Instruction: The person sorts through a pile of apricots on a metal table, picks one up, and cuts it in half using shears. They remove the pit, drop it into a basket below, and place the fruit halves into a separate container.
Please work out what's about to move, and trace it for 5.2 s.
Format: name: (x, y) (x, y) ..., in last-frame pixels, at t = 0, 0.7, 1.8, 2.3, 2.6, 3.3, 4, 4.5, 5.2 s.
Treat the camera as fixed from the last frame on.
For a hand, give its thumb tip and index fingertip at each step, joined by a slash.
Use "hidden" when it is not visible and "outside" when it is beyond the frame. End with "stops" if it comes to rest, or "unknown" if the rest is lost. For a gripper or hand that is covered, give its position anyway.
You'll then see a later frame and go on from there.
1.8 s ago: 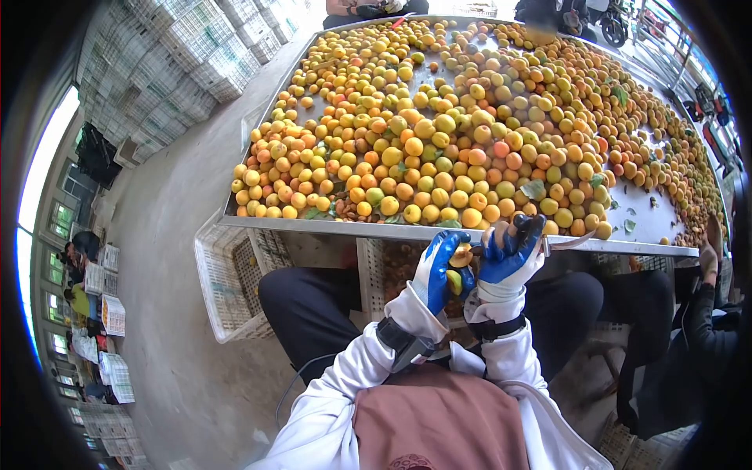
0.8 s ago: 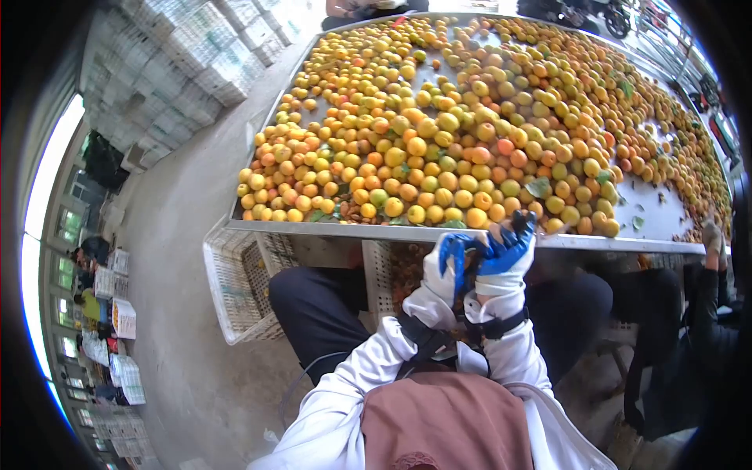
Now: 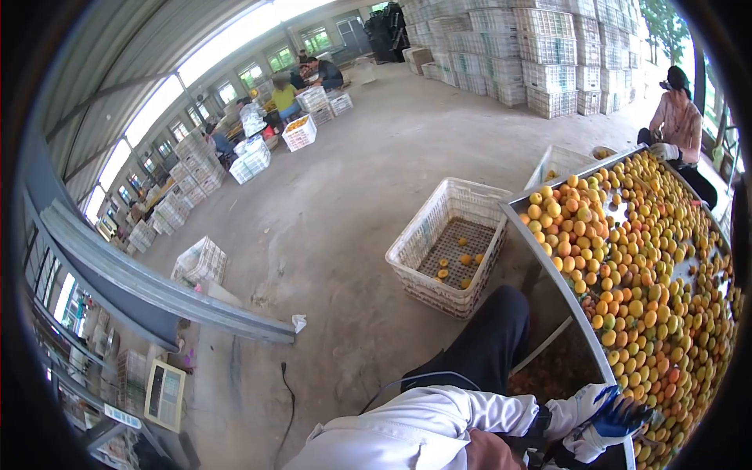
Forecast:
red-handled curved knife: hidden hidden (605, 411) (608, 408) (617, 409) (609, 413) (588, 430) (621, 457) (623, 467)
yellow-orange apricot: (638, 310) (638, 310) (638, 310) (638, 310) (638, 310) (637, 305) (639, 304) (630, 311) (620, 346)
left hand: (612, 396)/(611, 398) (612, 390)/(619, 395) (587, 423)/(600, 414) (593, 294)/(596, 291) (492, 225)/(492, 202) (636, 311)/(642, 296) (639, 315)/(649, 291) (628, 293)/(642, 304) (621, 331)/(632, 335)
right hand: (646, 414)/(642, 400) (640, 419)/(633, 412) (603, 405)/(614, 399) (595, 410)/(609, 405) (615, 409)/(607, 404) (610, 417)/(595, 411) (582, 438)/(586, 437) (619, 454)/(610, 455) outside

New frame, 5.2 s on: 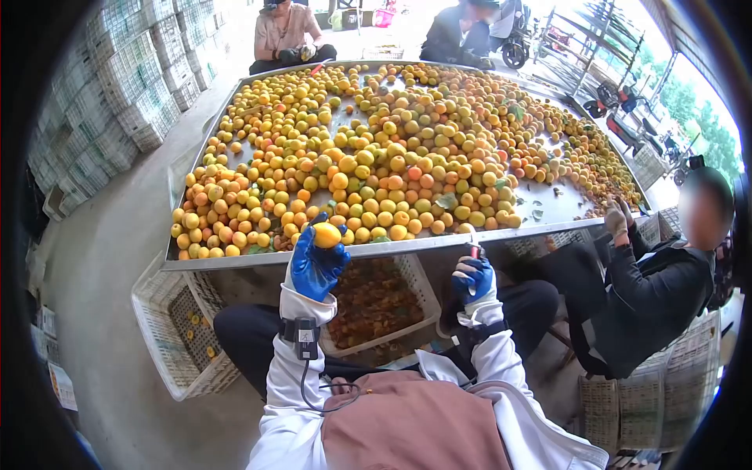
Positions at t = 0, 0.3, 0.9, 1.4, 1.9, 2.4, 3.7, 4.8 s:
red-handled curved knife: (475, 249) (454, 255) (430, 270) (428, 264) (464, 257) (403, 294) (394, 277) (414, 259)
yellow-orange apricot: (327, 235) (334, 240) (325, 240) (307, 237) (303, 238) (290, 238) (358, 242) (411, 232)
left hand: (308, 231)/(324, 218) (318, 235)/(333, 223) (307, 235)/(324, 224) (293, 240)/(302, 226) (292, 239)/(299, 221) (285, 245)/(286, 217) (369, 258)/(356, 219) (405, 233)/(419, 237)
right hand: (482, 251)/(480, 264) (451, 262)/(458, 258) (432, 282)/(437, 279) (431, 273)/(437, 272) (461, 263)/(465, 268) (402, 309)/(400, 299) (397, 289)/(386, 285) (411, 269)/(408, 264)

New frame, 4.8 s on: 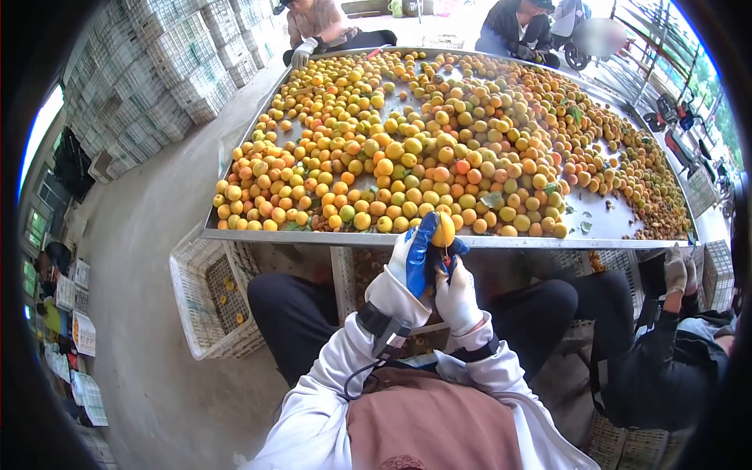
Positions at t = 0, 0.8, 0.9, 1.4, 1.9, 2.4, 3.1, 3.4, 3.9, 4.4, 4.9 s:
red-handled curved knife: (447, 257) (446, 263) (445, 265) (436, 265) (431, 268) (426, 272) (429, 205) (439, 197) (452, 203) (424, 231) (479, 202)
yellow-orange apricot: (442, 229) (438, 232) (437, 236) (430, 236) (431, 246) (395, 221) (414, 239) (409, 225) (415, 221) (392, 235) (408, 251)
left hand: (435, 229)/(450, 235) (442, 235)/(436, 213) (442, 244)/(437, 220) (436, 238)/(435, 234) (426, 237)/(432, 249) (389, 220)/(399, 211) (425, 243)/(405, 214) (423, 228)/(407, 205) (382, 199)/(412, 200) (363, 219)/(398, 209) (394, 232)/(416, 240)
right hand: (441, 267)/(440, 261) (441, 269)/(435, 264) (439, 270)/(434, 265) (429, 271)/(426, 268) (430, 265)/(422, 273) (421, 279)/(425, 278) (419, 216)/(412, 223) (423, 209)/(415, 210) (439, 215)/(431, 212) (411, 237)/(419, 221) (459, 192)/(443, 183)

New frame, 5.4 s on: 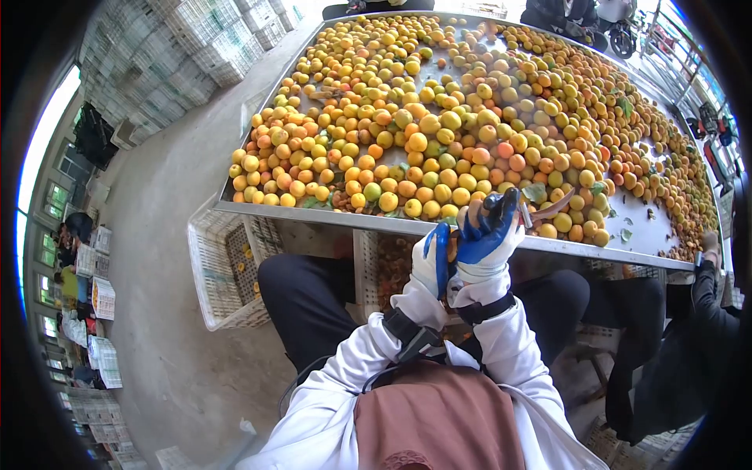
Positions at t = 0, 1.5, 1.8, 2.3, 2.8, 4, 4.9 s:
red-handled curved knife: (529, 217) (473, 220) (425, 246) (420, 274) (474, 249) (429, 262) (435, 263)
yellow-orange apricot: (451, 249) (419, 221) (421, 221) (246, 217) hidden hidden hidden
yellow apricot: (429, 125) (429, 125) (429, 125) (429, 125) (429, 125) (392, 227) (413, 234)
left hand: (447, 234)/(459, 235) (403, 196)/(436, 208) (402, 207)/(431, 219) (236, 202)/(250, 208) (386, 144)/(379, 109) (396, 241)/(392, 200) (405, 232)/(420, 215)
right hand: (517, 201)/(495, 205) (447, 229)/(450, 224) (424, 259)/(423, 237) (426, 283)/(432, 269) (470, 272)/(473, 250) (423, 280)/(423, 267) (425, 275)/(426, 264)

